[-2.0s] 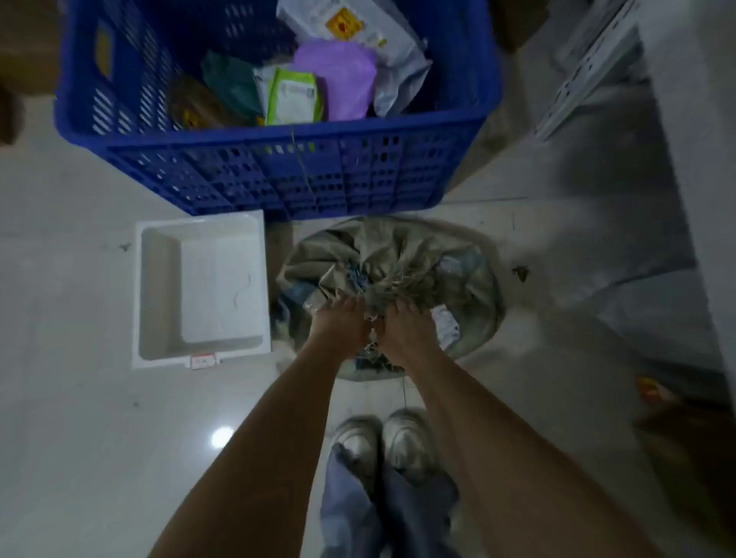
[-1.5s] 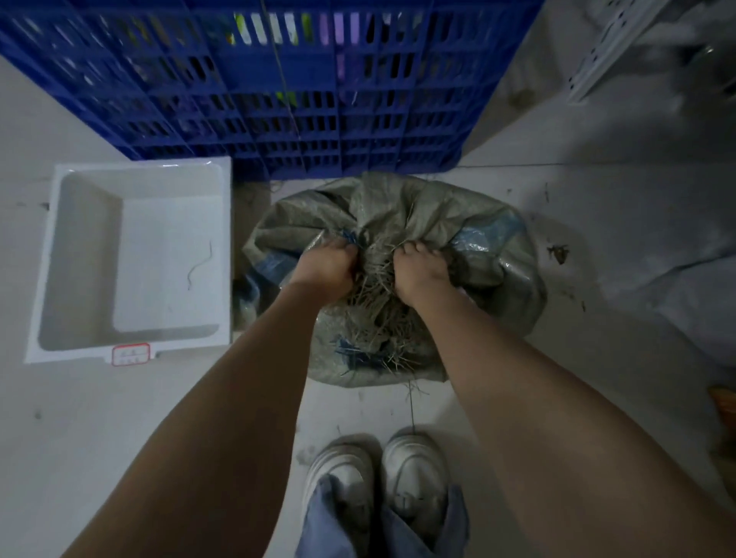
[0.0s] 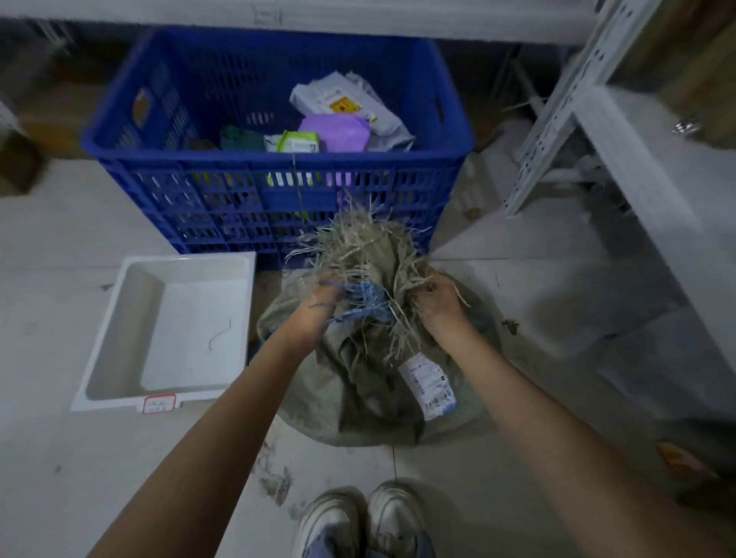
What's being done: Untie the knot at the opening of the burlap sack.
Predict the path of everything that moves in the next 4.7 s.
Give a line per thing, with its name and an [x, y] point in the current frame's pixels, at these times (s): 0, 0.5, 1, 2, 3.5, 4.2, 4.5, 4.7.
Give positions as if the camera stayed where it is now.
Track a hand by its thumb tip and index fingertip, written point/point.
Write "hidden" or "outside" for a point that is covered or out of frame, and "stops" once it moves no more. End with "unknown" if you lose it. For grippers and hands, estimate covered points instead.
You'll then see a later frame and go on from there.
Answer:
gray-green woven sack: [374, 345] [389, 340] [397, 355] [400, 326] [395, 354] [382, 365] [401, 358] [407, 360]
thin white tie rope: hidden hidden [397, 226] [391, 196] [417, 180] [423, 182] [442, 169] [443, 169]
left hand: [335, 282]/[341, 284] [402, 217]/[379, 205] [405, 100]/[356, 134] [377, 183]/[368, 160] [392, 184]/[401, 144] [388, 186]/[404, 154] [423, 172]/[427, 146] [427, 172]/[427, 157]
right hand: [412, 280]/[394, 280] [444, 206]/[419, 219] [391, 232]/[401, 197] [395, 210]/[397, 194] [438, 170]/[468, 114] [404, 176]/[402, 164] [436, 168]/[429, 160] [431, 173]/[425, 162]

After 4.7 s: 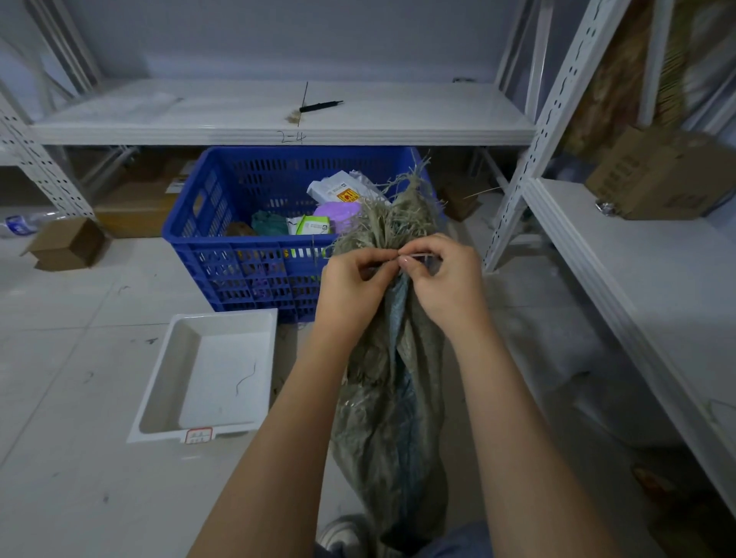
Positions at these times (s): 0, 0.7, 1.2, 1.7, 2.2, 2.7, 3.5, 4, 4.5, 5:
gray-green woven sack: [391, 368] [388, 366] [388, 362] [391, 364] [387, 362] [392, 350] [379, 423] [373, 415] [371, 421] [371, 421]
thin white tie rope: [406, 255] [404, 256] [396, 253] [396, 259] [396, 248] [402, 267] [375, 382] [363, 344] [333, 320] [273, 360]
left hand: [396, 258]/[398, 248] [390, 257]/[395, 254] [380, 254]/[384, 259] [390, 253]/[395, 262] [376, 250]/[380, 264] [389, 268]/[393, 275] [365, 382]/[366, 384] [345, 343]/[348, 349] [306, 298]/[311, 306] [258, 349]/[264, 342]
right hand: [400, 257]/[396, 252] [399, 257]/[394, 251] [404, 253]/[398, 248] [396, 259]/[393, 256] [415, 255]/[416, 252] [418, 274]/[416, 268] [382, 388]/[378, 388] [369, 353]/[371, 346] [339, 326]/[328, 342] [281, 351]/[280, 351]

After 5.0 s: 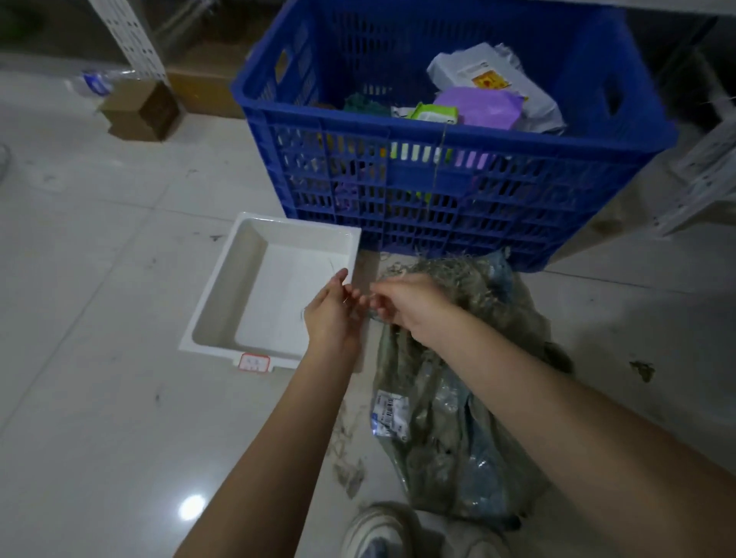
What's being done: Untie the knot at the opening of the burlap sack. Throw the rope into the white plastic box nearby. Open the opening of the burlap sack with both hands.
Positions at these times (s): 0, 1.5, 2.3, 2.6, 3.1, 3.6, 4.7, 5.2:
gray-green woven sack: [460, 397] [460, 397] [483, 386] [538, 357] [578, 341] [555, 353] [552, 404] [546, 400]
left hand: [341, 280]/[351, 272] [359, 276]/[359, 280] [499, 307]/[481, 310] [548, 271]/[547, 245] [606, 203]/[618, 240] [504, 244]/[501, 246] [536, 344]/[525, 309] [456, 266]/[444, 224]
right hand: [372, 290]/[372, 291] [430, 237]/[426, 230] [508, 313]/[505, 300] [614, 274]/[639, 249] [672, 254]/[689, 250] outside/[735, 226] [627, 319]/[597, 332] [648, 356]/[618, 350]

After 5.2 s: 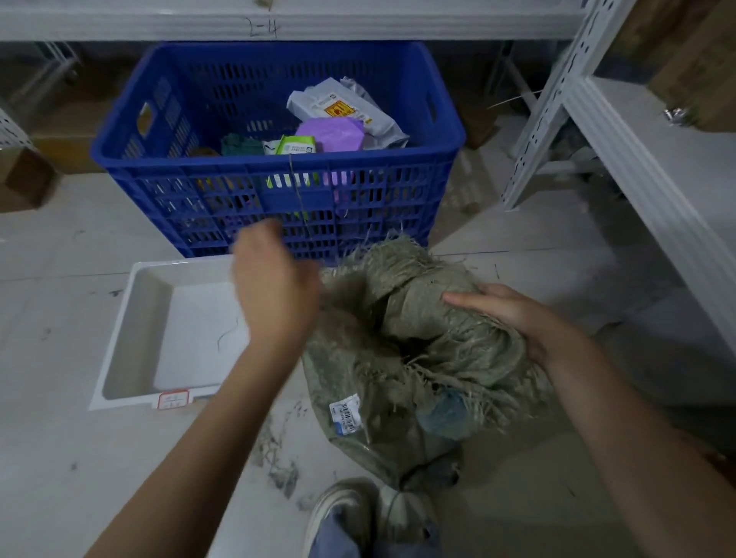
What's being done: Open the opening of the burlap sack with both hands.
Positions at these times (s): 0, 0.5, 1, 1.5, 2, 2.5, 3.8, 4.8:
gray-green woven sack: [408, 357] [421, 368] [418, 384] [395, 379] [400, 372] [382, 394] [406, 374] [379, 363]
left hand: [292, 268]/[278, 238] [393, 324]/[389, 277] [390, 318]/[361, 287] [314, 359]/[290, 333] [363, 292]/[357, 295] [354, 317]/[356, 312] [395, 305]/[384, 310] [349, 280]/[338, 296]
right hand: [438, 301]/[438, 303] [449, 297]/[446, 306] [392, 347]/[407, 305] [460, 314]/[443, 307] [445, 296]/[464, 270] [446, 381]/[450, 362] [464, 300]/[457, 319] [483, 323]/[457, 306]

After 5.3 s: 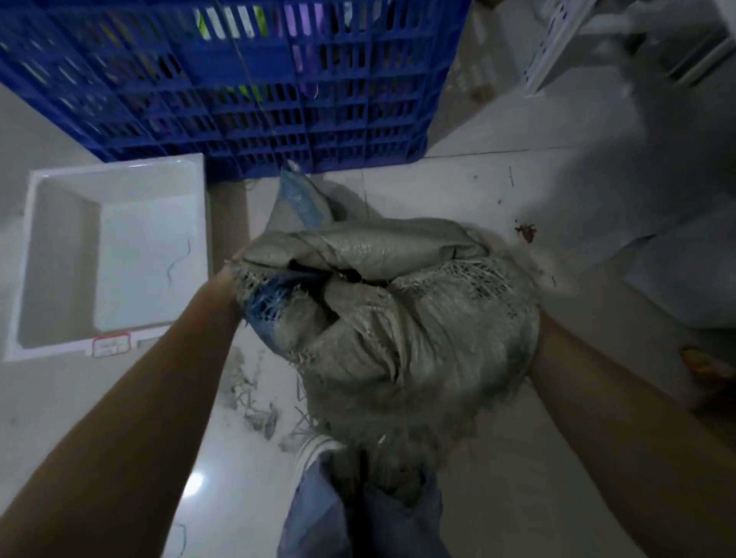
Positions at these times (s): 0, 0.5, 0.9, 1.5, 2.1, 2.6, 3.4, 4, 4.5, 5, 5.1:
gray-green woven sack: [386, 301] [401, 299] [398, 302] [373, 297] [376, 294] [374, 316] [378, 290] [371, 307] [374, 310] stops

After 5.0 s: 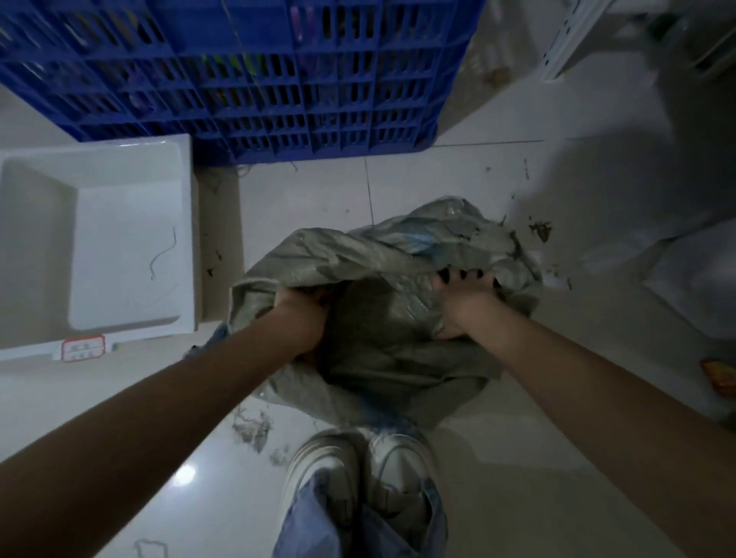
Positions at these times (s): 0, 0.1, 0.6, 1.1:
gray-green woven sack: [379, 313] [380, 309] [373, 298] [371, 275]
left hand: [328, 325]/[334, 281] [322, 297]/[318, 262] [354, 302]/[333, 251] [305, 267]/[326, 231]
right hand: [437, 339]/[434, 266] [454, 331]/[451, 262] [399, 309]/[367, 248] [435, 299]/[419, 218]

